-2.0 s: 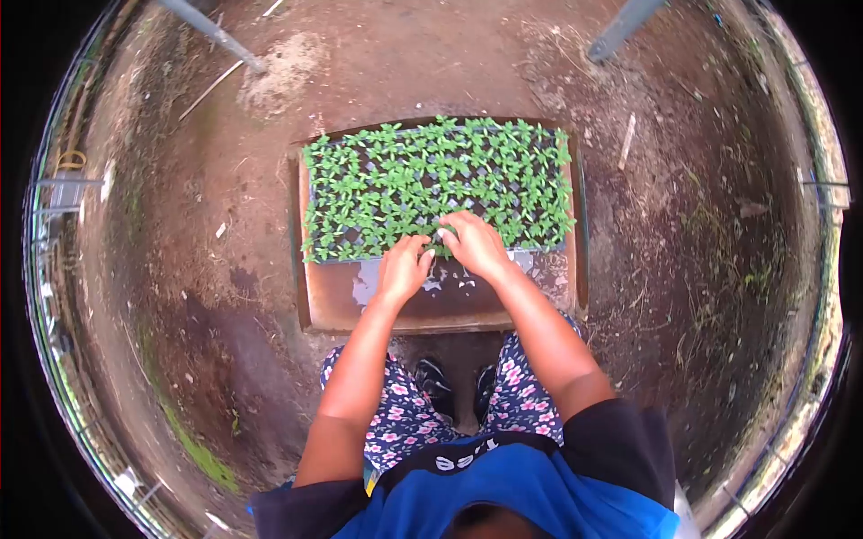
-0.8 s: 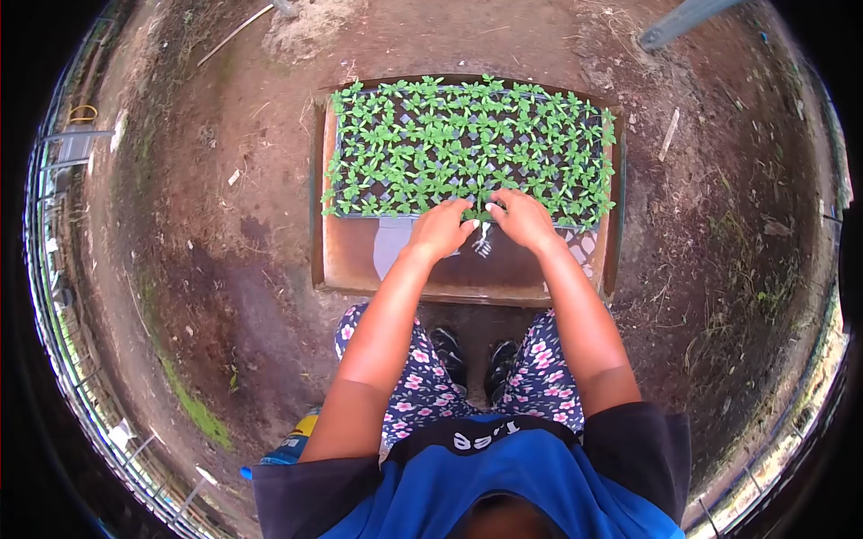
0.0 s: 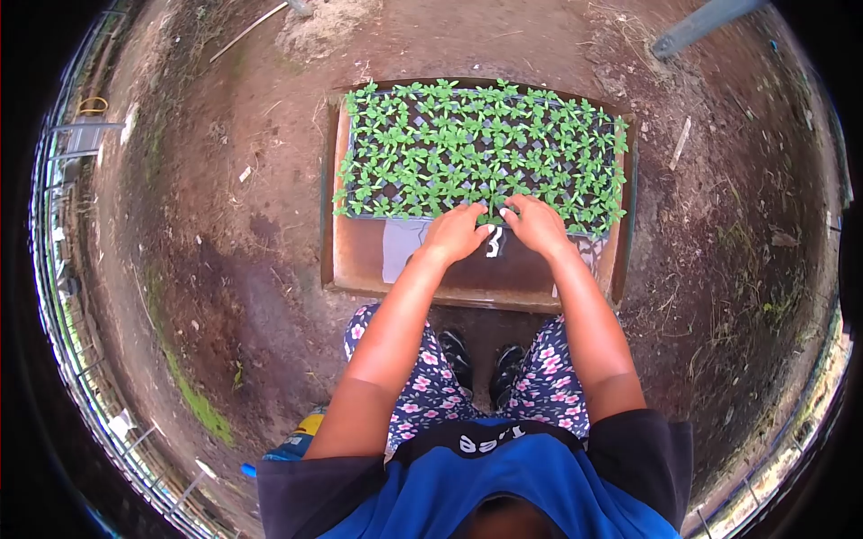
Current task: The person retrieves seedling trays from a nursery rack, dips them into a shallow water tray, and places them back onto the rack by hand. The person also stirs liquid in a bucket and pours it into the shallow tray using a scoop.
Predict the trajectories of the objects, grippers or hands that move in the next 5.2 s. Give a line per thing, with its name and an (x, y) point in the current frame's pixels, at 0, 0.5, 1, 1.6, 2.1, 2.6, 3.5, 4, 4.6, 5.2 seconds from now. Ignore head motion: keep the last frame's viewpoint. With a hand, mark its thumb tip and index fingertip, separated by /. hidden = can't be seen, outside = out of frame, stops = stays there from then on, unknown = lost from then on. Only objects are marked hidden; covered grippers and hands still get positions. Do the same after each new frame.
black seedling tray: (483, 152) (483, 153) (488, 154) (494, 154) (487, 155) (484, 148) hidden outside outside outside

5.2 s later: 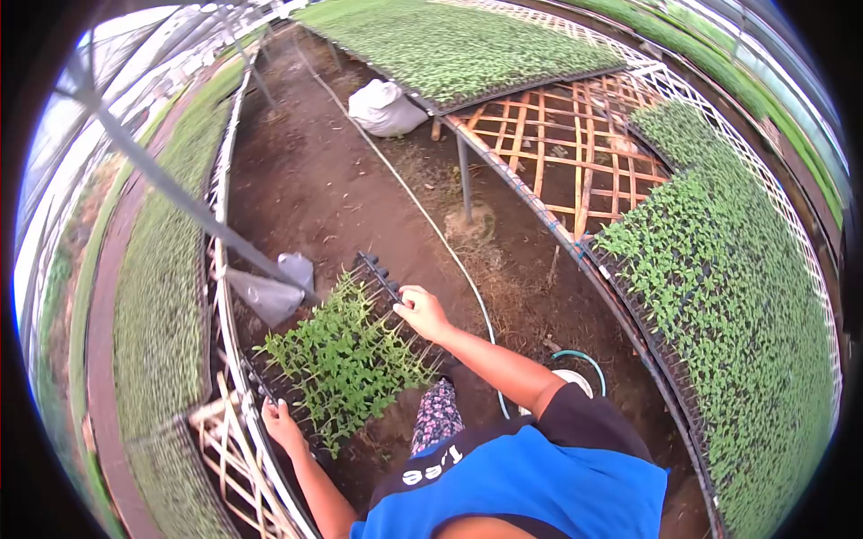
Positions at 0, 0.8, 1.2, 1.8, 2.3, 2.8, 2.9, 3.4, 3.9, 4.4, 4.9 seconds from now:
black seedling tray: (348, 361) (517, 88) (540, 102) (539, 119) (542, 123) (546, 120) (546, 117) (574, 89) (618, 85) (623, 94) (613, 83)
left hand: (283, 403)/(271, 397) (457, 103)/(449, 108) (491, 132)/(481, 136) (480, 83)/(479, 86) (513, 82)/(512, 96) (520, 97)/(513, 95) (523, 96)/(515, 93) (554, 68)/(549, 67) (605, 62)/(599, 61) (605, 68)/(603, 68) (582, 77)/(583, 76)
right hand: (397, 308)/(413, 307) (561, 46)/(573, 48) (588, 65)/(594, 65) (600, 82)/(603, 80) (570, 148)/(571, 151) (570, 126)/(569, 129) (569, 118)/(568, 122) (598, 86)/(600, 92) (643, 85)/(645, 90) (651, 99)/(656, 102) (586, 108)/(590, 111)

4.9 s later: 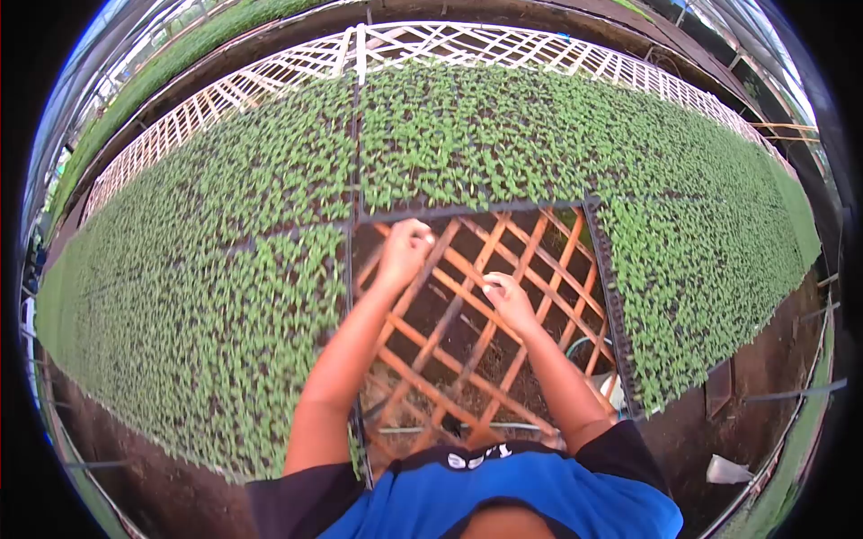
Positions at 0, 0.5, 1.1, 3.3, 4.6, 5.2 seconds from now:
black seedling tray: (280, 340) (280, 340) (280, 340) hidden (691, 479) (729, 417)
left hand: (426, 238)/(423, 231) (429, 474)/(424, 463) outside unknown
right hand: (487, 289)/(488, 279) (458, 457)/(456, 444) (336, 516)/(333, 509) unknown

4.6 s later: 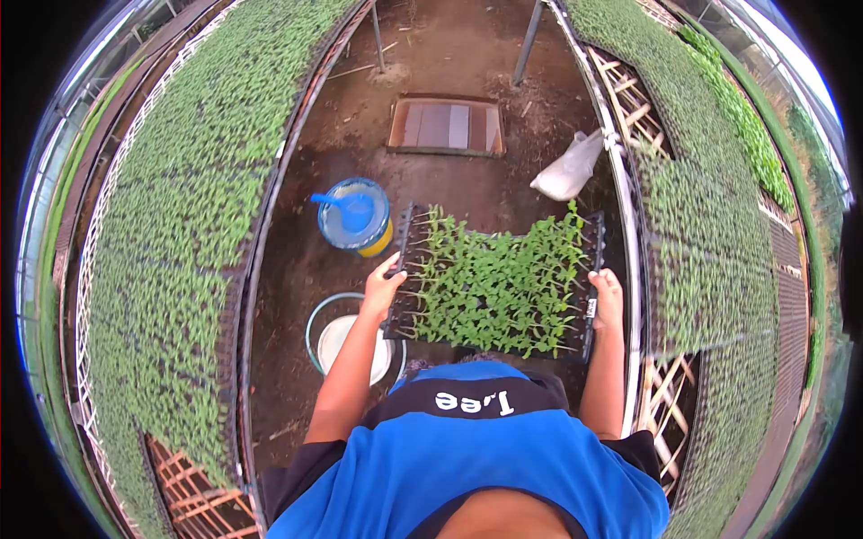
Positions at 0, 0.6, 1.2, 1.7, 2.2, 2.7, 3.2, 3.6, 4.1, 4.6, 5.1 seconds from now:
black seedling tray: (496, 283) (459, 121) (457, 94) (448, 113) (448, 124) (453, 113) stops
left hand: (405, 276)/(399, 254) (398, 107)/(394, 101) (415, 80)/(410, 80) (405, 104)/(403, 103) (398, 117)/(396, 117) (422, 100)/(420, 97) (450, 119)/(450, 116) stops
right hand: (592, 275)/(599, 281) (520, 100)/(525, 102) (499, 82)/(503, 83) (492, 105)/(495, 107) (498, 117)/(500, 117) (509, 120)/(513, 119) (468, 114)/(469, 113) stops

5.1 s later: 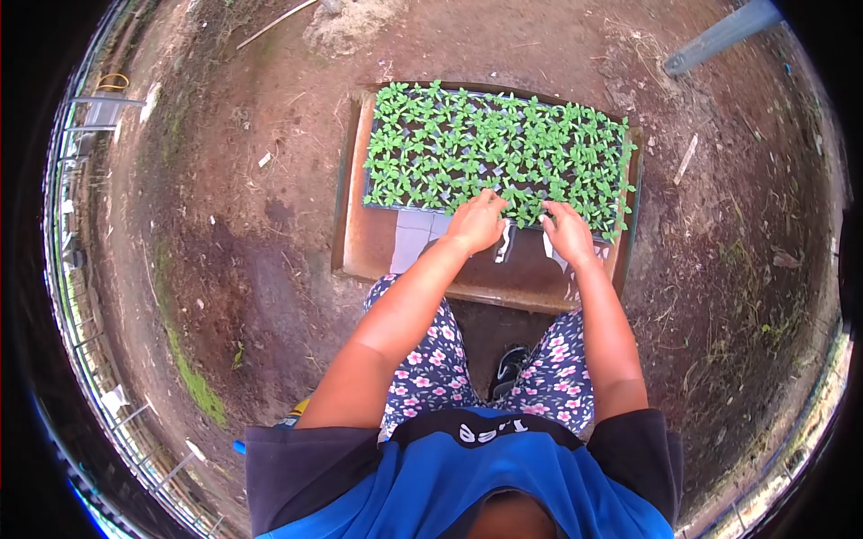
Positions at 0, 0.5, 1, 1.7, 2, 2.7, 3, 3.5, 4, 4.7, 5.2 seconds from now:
black seedling tray: (499, 156) (499, 156) (498, 156) (505, 158) (504, 158) (494, 148) (515, 99) outside outside outside outside
left hand: (504, 222)/(503, 204) (505, 221)/(504, 204) (504, 221)/(503, 204) (361, 141)/(356, 139) (355, 146)/(360, 155) (386, 135)/(374, 139) (311, 103)/(297, 111) (121, 145)/(119, 156) outside outside outside
right hand: (547, 218)/(548, 205) (548, 220)/(550, 205) (547, 219)/(549, 206) (640, 195)/(639, 191) (621, 187)/(617, 191) (607, 159)/(614, 166) (697, 114)/(704, 119) unknown

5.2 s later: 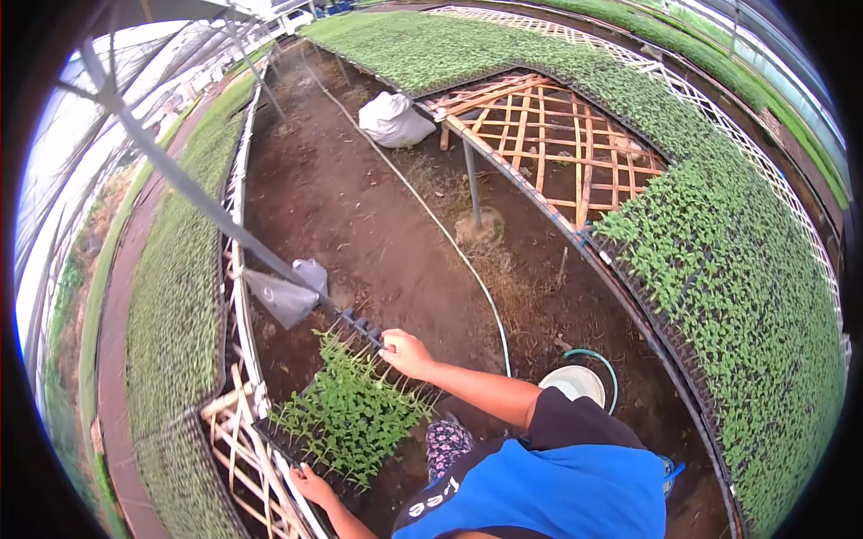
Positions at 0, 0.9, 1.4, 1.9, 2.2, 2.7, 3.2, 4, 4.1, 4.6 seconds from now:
black seedling tray: (351, 407) (518, 105) (583, 142) (594, 172) (598, 179) (599, 172) (604, 172) (604, 172) (604, 172) hidden
left hand: (303, 465)/(296, 468) (491, 34)/(492, 30) (621, 86)/(622, 82) (638, 132)/(642, 130) (641, 133)/(647, 134) (647, 127)/(651, 123) (548, 246)/(557, 246) (531, 370)/(526, 365) (540, 385)/(537, 382) (572, 423)/(571, 420)
right hand: (383, 354)/(397, 351) (533, 171)/(534, 182) (544, 174)/(546, 178) (544, 181)/(547, 184) (546, 194)/(542, 196) (548, 192)/(543, 194) (487, 325)/(489, 328) (469, 526)/(467, 524) (497, 534)/(495, 532) (584, 473)/(580, 476)

